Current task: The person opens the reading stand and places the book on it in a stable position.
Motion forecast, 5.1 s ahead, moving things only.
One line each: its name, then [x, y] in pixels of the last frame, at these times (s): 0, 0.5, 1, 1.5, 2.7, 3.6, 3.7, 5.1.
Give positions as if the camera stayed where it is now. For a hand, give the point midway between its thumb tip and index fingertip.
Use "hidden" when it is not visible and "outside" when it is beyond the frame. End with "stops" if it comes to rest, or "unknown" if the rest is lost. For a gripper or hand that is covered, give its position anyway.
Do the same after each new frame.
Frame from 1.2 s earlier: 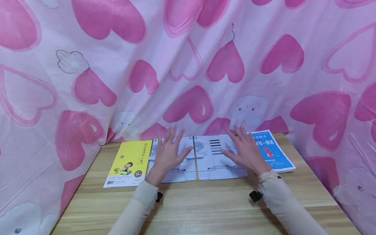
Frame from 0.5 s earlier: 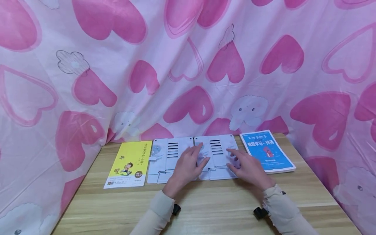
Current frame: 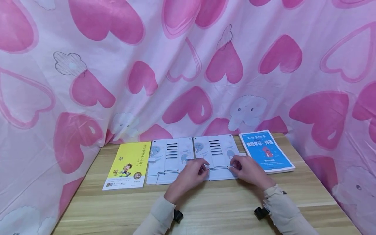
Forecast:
left hand: [210, 170] [212, 180] [211, 178] [211, 181] [211, 181] [200, 160] [199, 160] [204, 161]
right hand: [232, 170] [235, 176] [236, 177] [237, 176] [238, 178] [239, 153] [239, 153] [241, 149]

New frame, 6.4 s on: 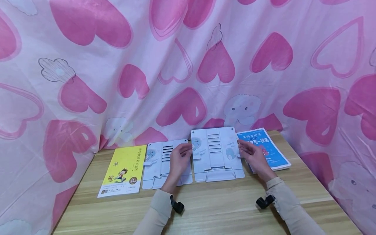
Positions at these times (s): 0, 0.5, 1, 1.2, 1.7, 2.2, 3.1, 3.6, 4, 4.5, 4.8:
pale blue folding reading stand: [216, 153] [216, 153] [218, 152] [218, 152] [216, 154] [214, 156] [209, 158] [205, 158] stops
left hand: [192, 148] [193, 147] [194, 146] [194, 145] [192, 145] [191, 144] [195, 139] [199, 146] [203, 156] stops
right hand: [240, 146] [242, 145] [244, 145] [245, 147] [244, 158] [242, 163] [225, 171] [216, 173] [221, 165] [219, 169] [218, 170]

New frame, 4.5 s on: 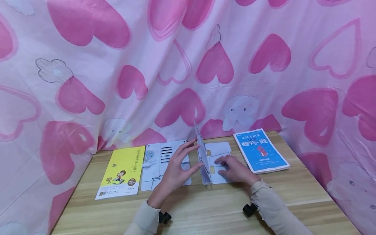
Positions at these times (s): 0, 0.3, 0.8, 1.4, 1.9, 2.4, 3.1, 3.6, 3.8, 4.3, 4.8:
pale blue folding reading stand: [204, 157] [204, 157] [204, 153] [211, 154] [215, 154] [216, 153] [216, 153] [217, 153] [219, 153] [218, 150] [216, 148]
left hand: [202, 156] [200, 156] [196, 153] [209, 158] [217, 166] [210, 162] [201, 164] [204, 169] [206, 171] [212, 177] [212, 173]
right hand: [218, 170] [217, 171] [218, 165] [220, 168] [219, 169] [215, 166] [208, 164] [214, 169] [218, 171] [228, 169] [235, 163]

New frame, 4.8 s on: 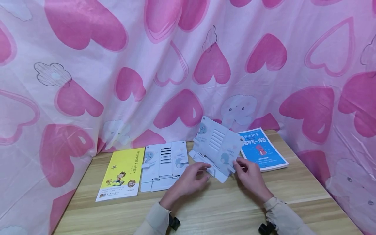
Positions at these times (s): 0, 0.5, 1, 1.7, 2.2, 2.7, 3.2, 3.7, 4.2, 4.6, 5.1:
left hand: [211, 173] [199, 156] [196, 149] [197, 155] [193, 151] [194, 151] [197, 147] [243, 169] [252, 170] [249, 165] [249, 164]
right hand: [234, 163] [238, 160] [237, 156] [243, 150] [240, 149] [240, 148] [261, 145] [269, 147] [270, 149] [273, 149] [280, 152]

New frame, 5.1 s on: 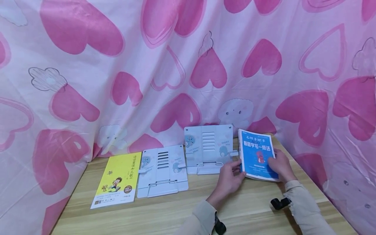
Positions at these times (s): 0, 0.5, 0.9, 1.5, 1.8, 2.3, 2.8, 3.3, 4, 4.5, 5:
pale blue folding reading stand: [209, 149] [209, 149] [209, 149] [209, 149] [209, 149] [209, 149] [209, 149] [209, 149] [209, 149] [209, 149] [189, 145]
blue book: [258, 154] [259, 150] [258, 144] [251, 139] [244, 139] [228, 141] [213, 139] [212, 142] [213, 146] stops
left hand: [247, 167] [246, 165] [241, 161] [231, 157] [225, 156] [207, 157] [196, 159] [196, 162] [196, 159] [192, 156] [191, 154]
right hand: [277, 155] [278, 152] [279, 143] [272, 136] [265, 135] [248, 138] [233, 135] [232, 138] [232, 142] [232, 141] [234, 139]

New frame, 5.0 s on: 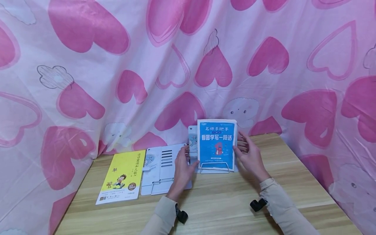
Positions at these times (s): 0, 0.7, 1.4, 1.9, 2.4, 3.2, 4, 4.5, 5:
pale blue folding reading stand: [193, 144] [197, 144] [203, 142] [210, 140] stops
blue book: [217, 146] [221, 145] [226, 144] [233, 143] stops
left hand: [195, 153] [199, 153] [205, 151] [210, 149] [211, 150] [188, 159] [163, 173] [156, 181] [154, 189]
right hand: [238, 139] [241, 140] [248, 139] [253, 141] [256, 141] [251, 133] [194, 166] [180, 180] [180, 185]

